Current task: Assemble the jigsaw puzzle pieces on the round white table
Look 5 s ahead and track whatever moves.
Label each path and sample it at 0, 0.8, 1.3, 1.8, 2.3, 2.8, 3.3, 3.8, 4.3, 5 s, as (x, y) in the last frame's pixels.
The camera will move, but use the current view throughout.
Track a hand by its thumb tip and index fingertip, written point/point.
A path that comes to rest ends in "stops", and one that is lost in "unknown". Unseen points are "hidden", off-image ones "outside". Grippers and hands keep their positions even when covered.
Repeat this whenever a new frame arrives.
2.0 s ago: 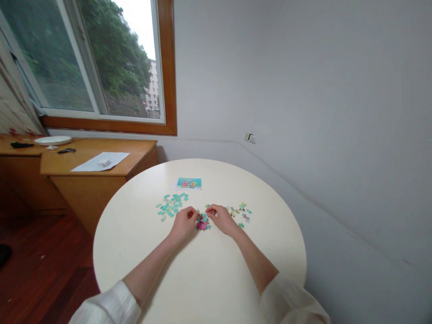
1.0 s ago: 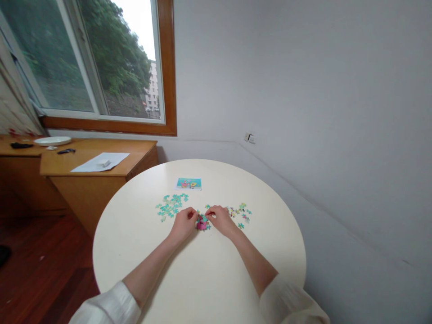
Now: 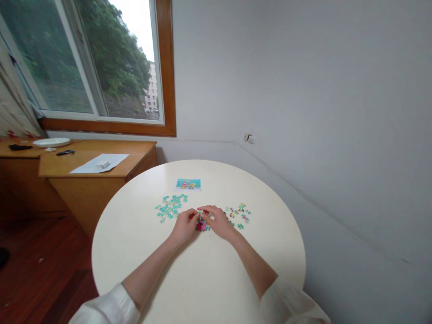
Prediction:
left hand: (199, 214)/(202, 219) (200, 219)/(203, 222) (198, 223)/(205, 224) (199, 226)/(208, 230) stops
right hand: (202, 214)/(196, 210) (208, 210)/(205, 208) (210, 212)/(206, 211) (213, 215)/(209, 214) (212, 214)/(208, 214) (212, 217)/(208, 216) (212, 220)/(209, 220) stops

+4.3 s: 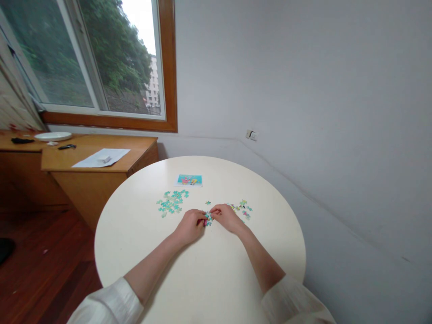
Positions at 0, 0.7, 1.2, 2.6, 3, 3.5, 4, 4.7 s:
small green jigsaw piece: (208, 202) (208, 202) (208, 202) (211, 207) (211, 209) (211, 209) (218, 211) (218, 211)
right hand: (211, 215)/(209, 215) (215, 215)/(212, 216) (218, 208)/(214, 209) (214, 207)/(211, 205) (212, 210)/(212, 209) (211, 209)/(210, 209) (214, 209)/(210, 209) (207, 213)/(204, 215)

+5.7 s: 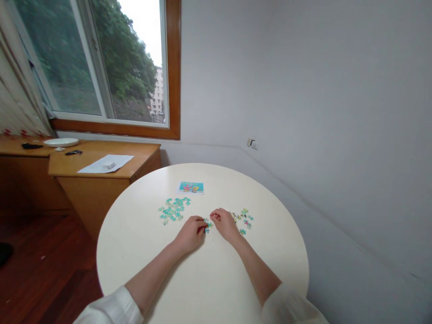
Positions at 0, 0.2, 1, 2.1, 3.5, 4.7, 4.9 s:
right hand: (212, 217)/(210, 218) (219, 212)/(216, 214) (235, 210)/(229, 210) (230, 214)/(229, 212) (228, 213)/(228, 211) stops

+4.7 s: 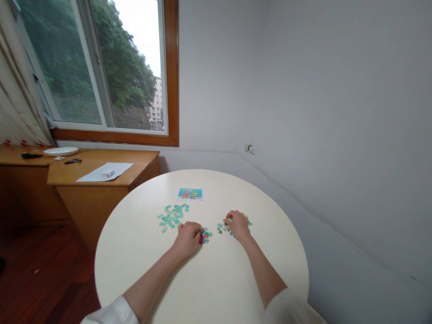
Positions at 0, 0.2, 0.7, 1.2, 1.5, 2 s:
pale patterned jigsaw piece: (228, 221) (227, 220) (226, 220) (224, 218) (219, 217) (213, 220)
right hand: (225, 219)/(226, 219) (225, 220)/(226, 219) (224, 220)/(223, 220) (222, 216)/(220, 217) (220, 217)/(217, 214) (212, 219)/(213, 218)

